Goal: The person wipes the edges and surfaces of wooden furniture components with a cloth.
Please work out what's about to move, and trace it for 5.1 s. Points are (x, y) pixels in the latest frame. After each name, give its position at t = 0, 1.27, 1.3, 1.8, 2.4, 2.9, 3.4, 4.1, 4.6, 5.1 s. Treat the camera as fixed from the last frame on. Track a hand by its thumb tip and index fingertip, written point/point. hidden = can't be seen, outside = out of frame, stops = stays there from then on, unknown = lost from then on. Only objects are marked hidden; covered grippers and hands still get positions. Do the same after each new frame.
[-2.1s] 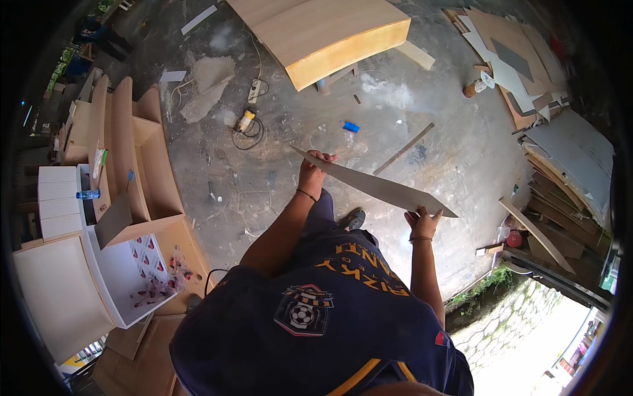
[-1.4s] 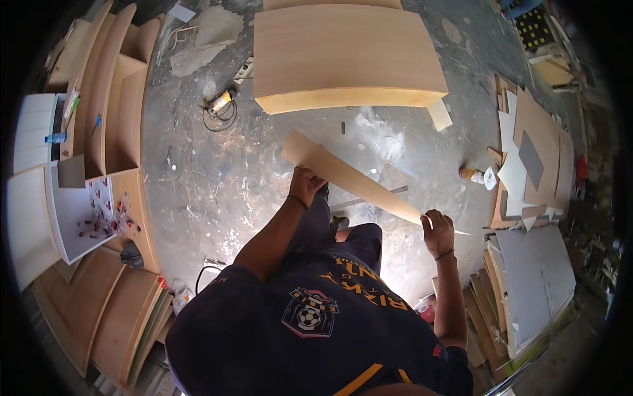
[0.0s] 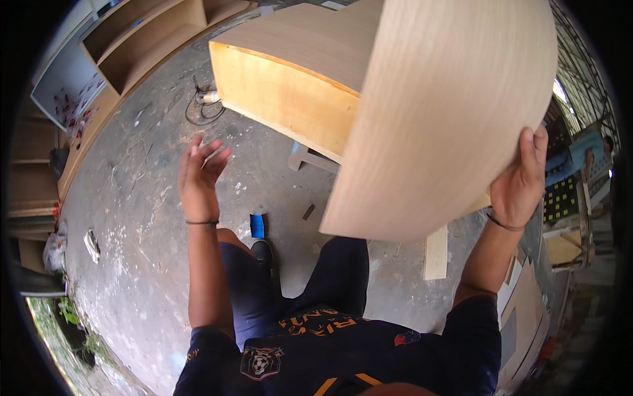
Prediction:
light wood-grain laminate sheet: (445, 114) (388, 105) (385, 106) (331, 92) (329, 95) (328, 91) (325, 89) (328, 91) stops
left hand: (194, 149)/(202, 136) (286, 90)/(301, 81) (277, 91)/(292, 81) (253, 92)/(249, 88) (259, 91)/(251, 90) (257, 91)/(253, 92) (258, 92)/(250, 93) (263, 94)/(258, 95) (271, 103)/(266, 99) (273, 103)/(267, 101)
right hand: (531, 132)/(527, 120) (487, 244)/(500, 206) (481, 242)/(491, 207) (482, 155)/(494, 126) (459, 149)/(469, 117) (456, 146)/(467, 115) (454, 143)/(462, 110) (453, 143)/(460, 110) (445, 138)/(454, 104) unknown

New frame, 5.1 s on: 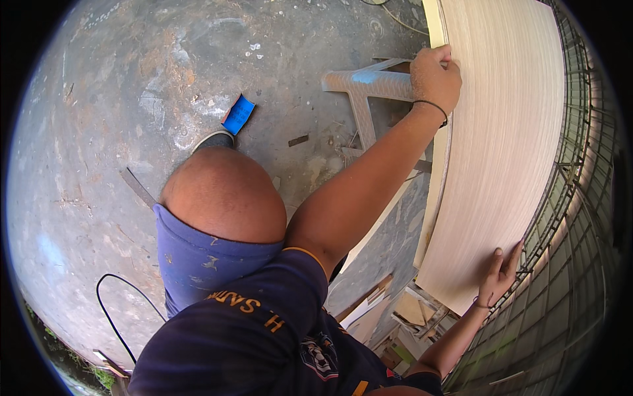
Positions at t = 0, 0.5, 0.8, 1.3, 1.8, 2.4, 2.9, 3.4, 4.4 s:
light wood-grain laminate sheet: (501, 147) (496, 168) (490, 188) (490, 189) (493, 184) (490, 197) (488, 202) (490, 190) (502, 163)
left hand: (453, 64)/(444, 50) (453, 86)/(451, 77) (444, 166)/(446, 156) (437, 228)/(434, 219) (438, 227)/(436, 222) (434, 233)/(433, 227) (442, 233)/(432, 234) (440, 230)/(429, 235) (465, 2)/outside

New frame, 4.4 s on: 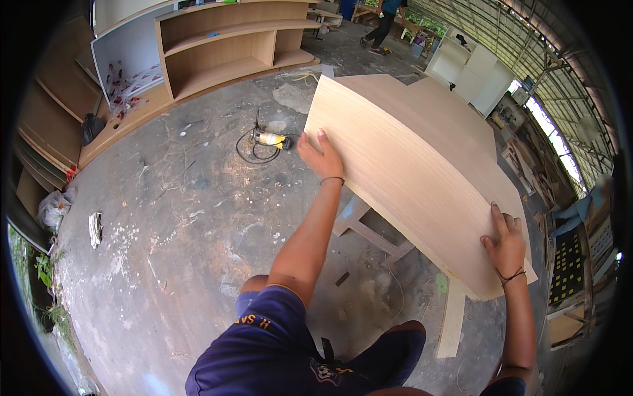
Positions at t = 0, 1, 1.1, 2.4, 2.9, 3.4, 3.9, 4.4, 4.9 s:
light wood-grain laminate sheet: (415, 183) (427, 209) (429, 210) (434, 216) (426, 208) (413, 187) stops
left hand: (320, 131)/(302, 133) (308, 100)/(304, 106) (307, 99)/(303, 105) (339, 99)/(310, 84) (404, 155)/(399, 131) (184, 291)/(175, 264) (91, 264)/(97, 278) (170, 37)/(169, 48) (212, 10)/(213, 14)
right hand: (488, 241)/(495, 204) (509, 262)/(519, 246) (512, 264)/(521, 249) (497, 279)/(497, 274) (504, 282)/(504, 274) (457, 349)/(459, 347) (335, 337)/(342, 334) (270, 263)/(273, 272) (275, 56)/(278, 67)

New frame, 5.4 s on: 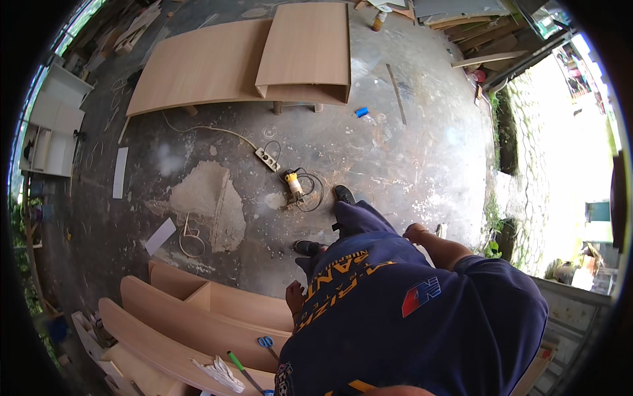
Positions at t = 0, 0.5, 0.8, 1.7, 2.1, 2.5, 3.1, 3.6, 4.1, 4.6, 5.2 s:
folded white cloth pad: (442, 237) (442, 237) (442, 237) (442, 238) (438, 218) (417, 155) (383, 100) (362, 72) (363, 57) (359, 56) (359, 65)
left hand: (293, 281)/(298, 283) (300, 250)/(297, 249) (318, 223)/(311, 228) (401, 223)/(383, 210) (401, 227)/(382, 217) (404, 175)/(391, 177) (289, 67)/(272, 71) (268, 61)/(250, 71) (267, 62)/(252, 74) (296, 53)/(277, 45) (295, 49)/(272, 42)
right hand: (402, 235)/(404, 238) (398, 242)/(396, 241) (418, 231)/(415, 229) (430, 250)/(438, 250) (429, 232)/(433, 231) (403, 179)/(399, 174) (382, 109)/(375, 111) (362, 82)/(357, 85) (363, 63)/(359, 67) (359, 73)/(357, 76) (354, 87)/(354, 94)

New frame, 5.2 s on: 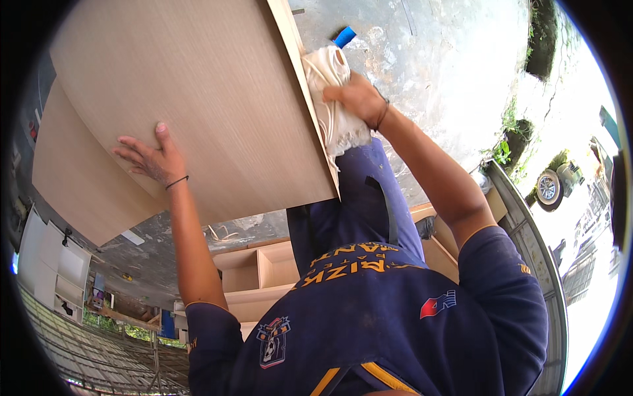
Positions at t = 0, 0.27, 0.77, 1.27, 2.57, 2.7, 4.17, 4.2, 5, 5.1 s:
folded white cloth pad: (334, 99) (340, 132) (324, 71) (326, 111) (320, 85) (308, 40) hidden hidden outside hidden
right hand: (331, 111)/(329, 104) (332, 128)/(335, 105) (318, 69)/(315, 67) (334, 109)/(314, 107) (315, 74)/(321, 67) (301, 27)/(311, 25) unknown

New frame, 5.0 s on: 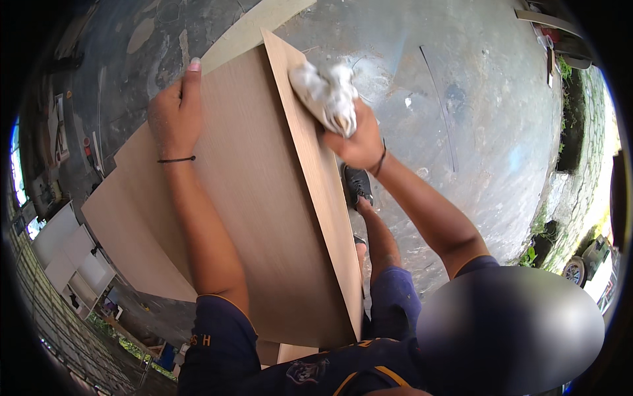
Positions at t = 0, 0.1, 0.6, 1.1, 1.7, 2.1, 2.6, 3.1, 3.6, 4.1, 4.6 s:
light wood-grain laminate sheet: (321, 183) (321, 183) (321, 183) (321, 183) (321, 183) (321, 183) (321, 183) (321, 183) (384, 208) (417, 287) outside
wooden box cabinet: (262, 203) (262, 203) (262, 203) (262, 203) (262, 203) (262, 203) (262, 203) (262, 203) (271, 228) (235, 282) (243, 393)
folded white cloth pad: (324, 95) (309, 61) (346, 105) (345, 118) (347, 112) (369, 249) (382, 288) (249, 80) (252, 56) hidden hidden
left hand: (196, 66)/(189, 99) (194, 66)/(187, 99) (216, 51)/(201, 87) (213, 51)/(200, 85) (209, 49)/(201, 71) (207, 48)/(199, 70) (219, 53)/(207, 37) (250, 289)/(238, 303) (278, 305)/(298, 295) (261, 339)/(275, 318) (251, 389)/(239, 379)
right hand: (331, 141)/(324, 100) (319, 107)/(315, 72) (354, 144)/(348, 102) (346, 140)/(340, 99) (341, 99)/(338, 110) (368, 243)/(363, 226) (384, 285)/(374, 276) (218, 58)/(241, 62) (220, 61)/(237, 49) unknown

